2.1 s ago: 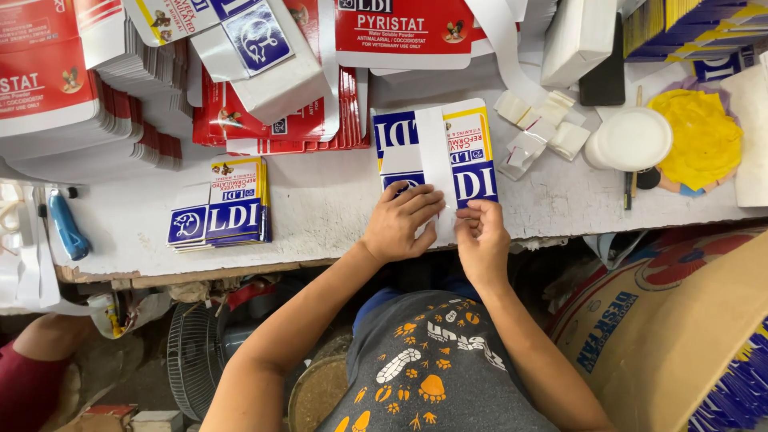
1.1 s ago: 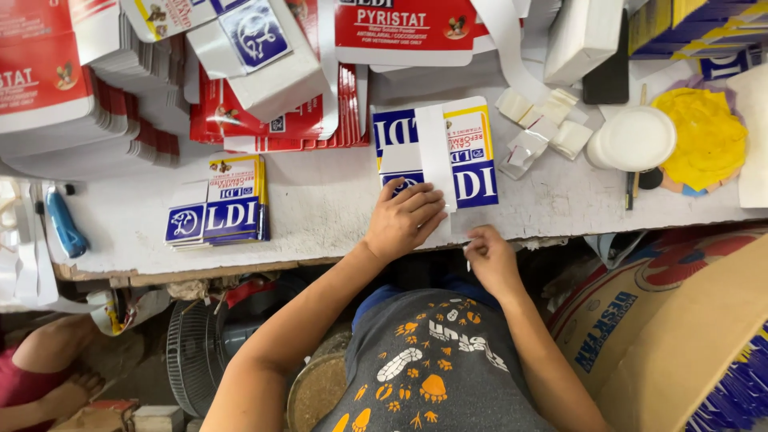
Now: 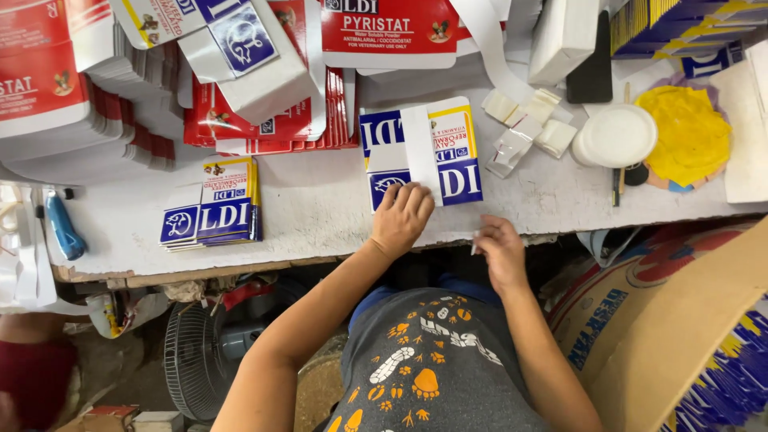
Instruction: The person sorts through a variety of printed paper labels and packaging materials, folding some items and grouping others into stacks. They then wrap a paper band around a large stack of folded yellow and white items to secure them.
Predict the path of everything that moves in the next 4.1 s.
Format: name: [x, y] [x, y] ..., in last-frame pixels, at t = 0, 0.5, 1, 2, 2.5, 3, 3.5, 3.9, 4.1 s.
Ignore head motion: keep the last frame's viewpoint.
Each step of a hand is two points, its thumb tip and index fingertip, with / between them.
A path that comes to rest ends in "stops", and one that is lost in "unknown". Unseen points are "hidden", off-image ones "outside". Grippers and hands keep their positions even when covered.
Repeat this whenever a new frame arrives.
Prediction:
small white paper scrap: [475, 248] [549, 250] [551, 245] [516, 249] [501, 252] [498, 238] [501, 255] [502, 256] hidden
left hand: [424, 209]/[429, 197] [442, 214]/[433, 191] [392, 245]/[381, 230] [507, 253]/[514, 243] [495, 251]/[495, 242] [478, 256]/[496, 240] [477, 273]/[497, 252] [479, 273]/[498, 256] [477, 274]/[493, 245]
right hand: [478, 237]/[482, 219] [561, 250]/[592, 240] [565, 242]/[595, 235] [531, 264]/[549, 242] [520, 261]/[541, 226] [509, 248]/[536, 221] [516, 262]/[544, 241] [504, 262]/[538, 240] [504, 263]/[533, 248]

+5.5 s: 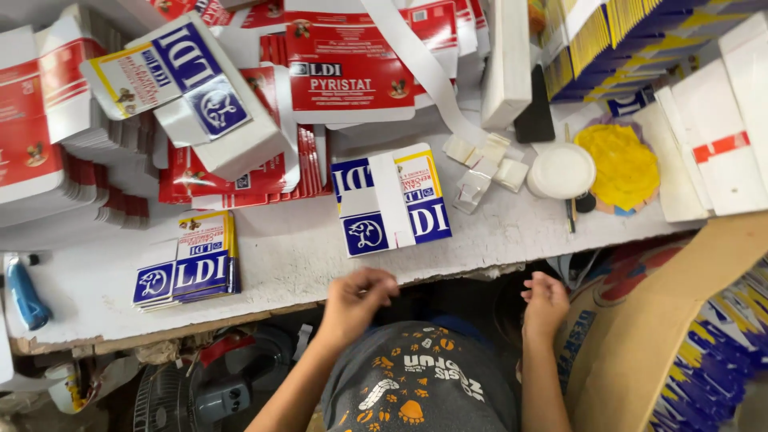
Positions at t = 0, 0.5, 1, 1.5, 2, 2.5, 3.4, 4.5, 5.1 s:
banded stack of blue, yellow and white LDI cartons: [390, 199] [390, 199] [390, 199] [390, 199] [390, 199] [407, 216] [411, 240] [397, 249] [407, 247]
left hand: [396, 289]/[397, 285] [383, 264]/[380, 257] [333, 301]/[337, 315] [315, 326]/[314, 319] [284, 362]/[270, 366] [367, 207]/[357, 203] [390, 275]/[343, 217] [374, 290]/[347, 224] [385, 299]/[319, 221]
right hand: [534, 275]/[534, 274] [444, 239]/[430, 245] [486, 223]/[452, 216] [475, 225]/[466, 222] [522, 205]/[519, 211] [431, 188]/[431, 179] [451, 271]/[475, 190] [466, 268]/[461, 199] [435, 266]/[432, 226]

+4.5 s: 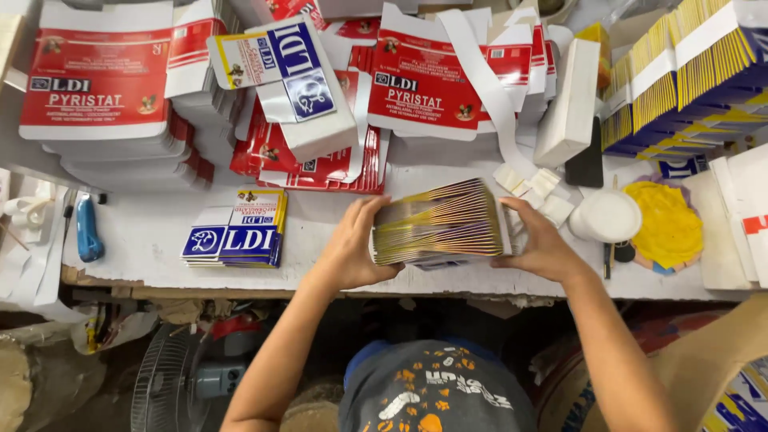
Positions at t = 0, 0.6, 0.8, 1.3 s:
banded stack of blue, yellow and white LDI cartons: [437, 224] [445, 223] [445, 225] [493, 284]
left hand: [400, 265]/[391, 197] [409, 276]/[366, 190] [402, 265]/[379, 197] [417, 220]/[415, 209]
right hand: [488, 266]/[496, 202] [454, 265]/[459, 227] [450, 267]/[457, 225] [500, 331]/[490, 302]

